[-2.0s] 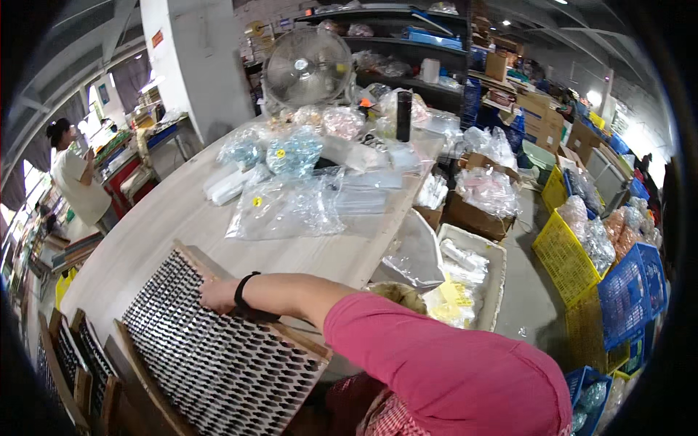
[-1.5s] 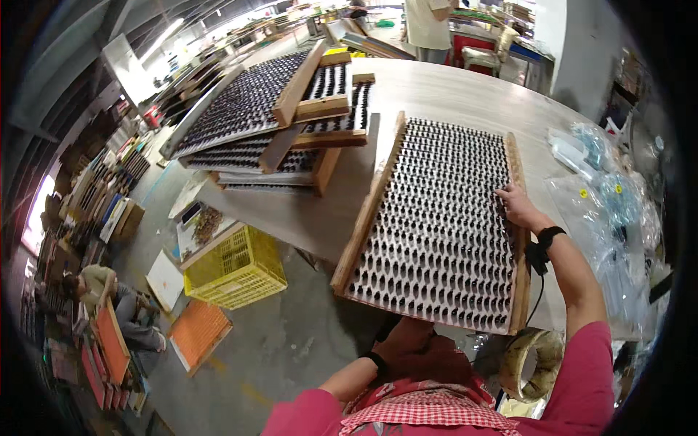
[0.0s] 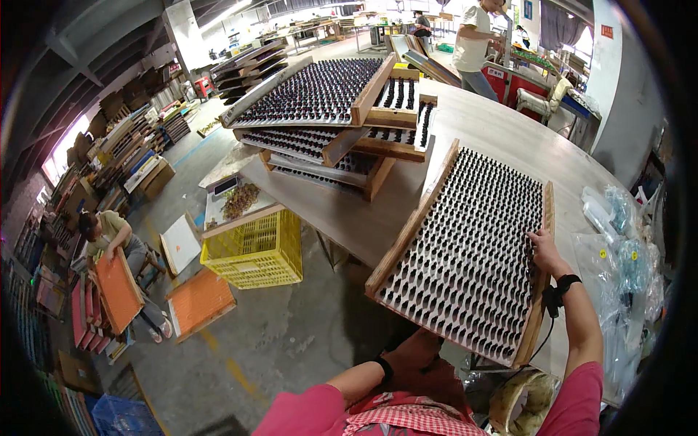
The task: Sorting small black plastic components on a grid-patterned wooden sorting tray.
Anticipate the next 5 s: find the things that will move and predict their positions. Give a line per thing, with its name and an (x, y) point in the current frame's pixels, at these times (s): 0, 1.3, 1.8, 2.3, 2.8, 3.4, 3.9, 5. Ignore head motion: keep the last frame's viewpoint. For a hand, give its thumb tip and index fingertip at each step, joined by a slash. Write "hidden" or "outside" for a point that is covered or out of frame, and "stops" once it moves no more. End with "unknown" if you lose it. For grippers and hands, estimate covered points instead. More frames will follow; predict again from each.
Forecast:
left hand: (435, 353)/(437, 345) (430, 352)/(440, 340) (431, 354)/(434, 347) (432, 354)/(434, 348) (429, 354)/(433, 347) (433, 351)/(438, 341) (429, 354)/(431, 348) (489, 386)/(503, 372)

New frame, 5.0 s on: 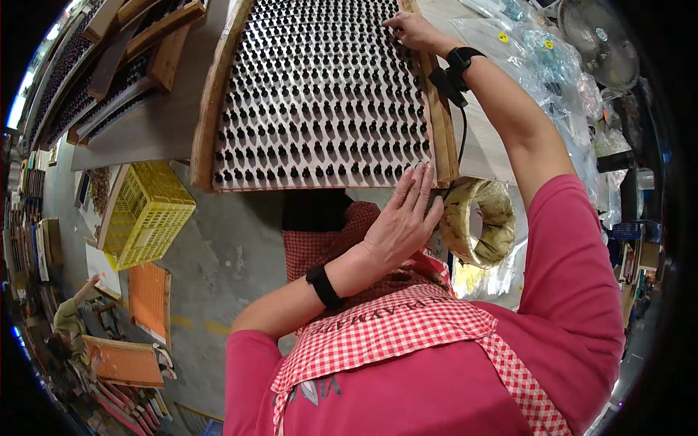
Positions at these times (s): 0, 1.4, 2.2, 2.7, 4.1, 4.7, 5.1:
left hand: (425, 219)/(434, 197) (370, 213)/(384, 187) (362, 215)/(381, 183) (337, 213)/(351, 180) (291, 210)/(295, 175) (267, 212)/(264, 175) (287, 230)/(294, 223)

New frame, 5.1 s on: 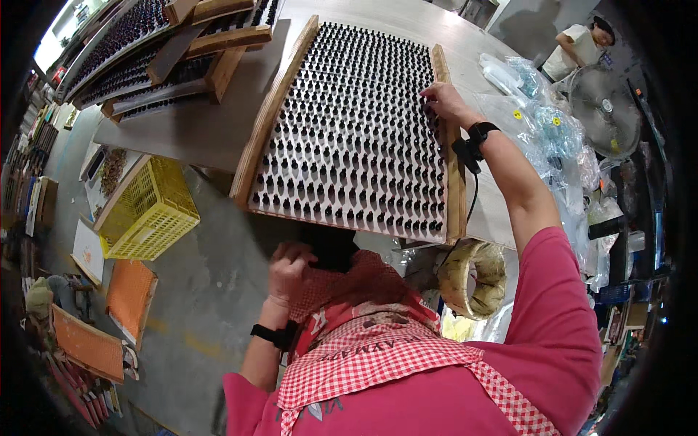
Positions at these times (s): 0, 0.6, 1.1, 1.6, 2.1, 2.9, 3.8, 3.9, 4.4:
pile of small black plastic components: (351, 163) (351, 163) (351, 163) (351, 163) (351, 163) (382, 134) (362, 124) (361, 124) (350, 122)
left hand: (302, 262)/(311, 256) (341, 235)/(344, 227) (339, 239)/(342, 223) (339, 232)/(344, 222) (341, 234)/(344, 224) (341, 237)/(345, 220) (340, 238)/(346, 222) (340, 237)/(345, 223) (336, 237)/(340, 228)
right hand: (432, 105)/(421, 94) (421, 94)/(419, 90) (408, 102)/(410, 101) (395, 102)/(395, 98) (384, 92)/(384, 89) (367, 100)/(361, 98) (339, 75)/(340, 71) (337, 77)/(339, 73) (326, 77)/(324, 77)

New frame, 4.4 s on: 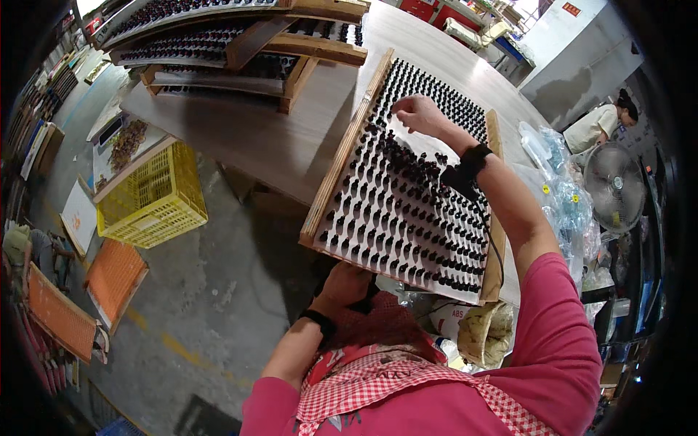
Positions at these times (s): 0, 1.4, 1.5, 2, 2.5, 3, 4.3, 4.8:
wooden-framed white sorting tray: (412, 172) (429, 181) stops
pile of small black plastic components: (414, 172) (436, 187) (439, 188) (409, 182) (406, 183) (414, 191) (402, 193) (387, 197)
left hand: (367, 278)/(373, 269) (323, 266)/(343, 255) (319, 264)/(338, 251) (338, 274)/(357, 259) (400, 286)/(411, 303) (400, 283)/(413, 296) (402, 280)/(412, 290) (400, 286)/(409, 296)
right hand: (395, 117)/(390, 116) (361, 174)/(359, 165) (364, 187)/(363, 174) (471, 166)/(474, 162) (462, 177)/(461, 177) (441, 198)/(442, 197) (410, 181)/(410, 169) (381, 154)/(380, 154)

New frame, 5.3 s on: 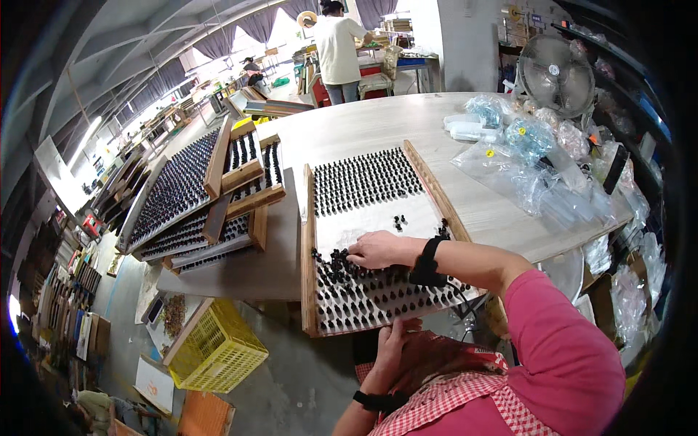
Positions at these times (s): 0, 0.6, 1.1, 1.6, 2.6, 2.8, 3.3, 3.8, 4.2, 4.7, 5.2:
wooden-framed white sorting tray: (376, 232) (381, 230) (387, 230) (380, 229) (406, 217) (405, 218) (402, 218) (391, 222) (383, 226) stops
pile of small black plastic components: (360, 270) (378, 259) (380, 258) (378, 261) (387, 252) (388, 252) (387, 254) (371, 257) (384, 253) (376, 255) (385, 255)
left hand: (399, 317)/(415, 319) (400, 313)/(416, 313) (400, 313)/(415, 314) (397, 313)/(410, 311) (404, 306)/(410, 301) (402, 306)/(412, 301) (404, 304)/(413, 302) (406, 307)/(414, 303) (412, 304)/(423, 301) stops
right hand: (351, 254)/(357, 252) (394, 235)/(397, 229) (407, 226)/(408, 223) (416, 222)/(419, 216) (404, 238)/(408, 237) (406, 242)/(411, 241) (412, 247)/(416, 231) (392, 254)/(398, 237) (428, 263)/(431, 239) (409, 260)/(414, 239) (431, 272)/(439, 245)

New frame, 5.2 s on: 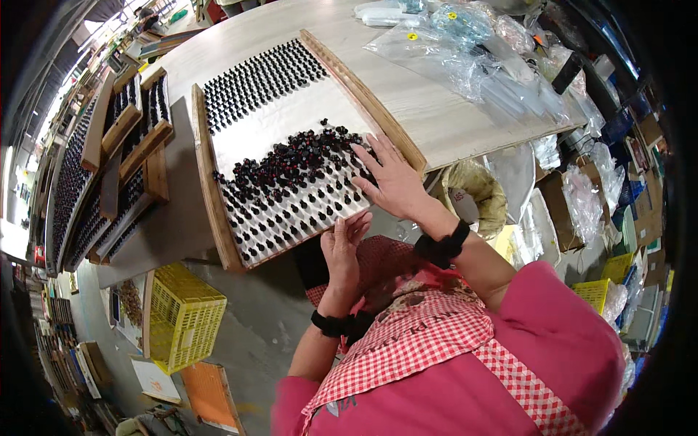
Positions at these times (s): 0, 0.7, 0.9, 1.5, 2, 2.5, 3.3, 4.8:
wooden-framed white sorting tray: (286, 136) (283, 139) (282, 138) (283, 140) (281, 139) (276, 146) (274, 145) (271, 140)
left hand: (337, 218)/(356, 212) (339, 216)/(356, 209) (345, 213)/(358, 207) (348, 212)/(356, 206) (326, 225)/(337, 214) (289, 244)/(299, 230) (281, 246)/(287, 233) (298, 234)/(298, 223)
right hand: (353, 175)/(357, 141) (322, 140)/(326, 113) (347, 183)/(346, 139) (297, 160)/(291, 130) (284, 207)/(266, 184) (275, 240)/(250, 210) (257, 250)/(236, 210) (259, 187)/(252, 183)

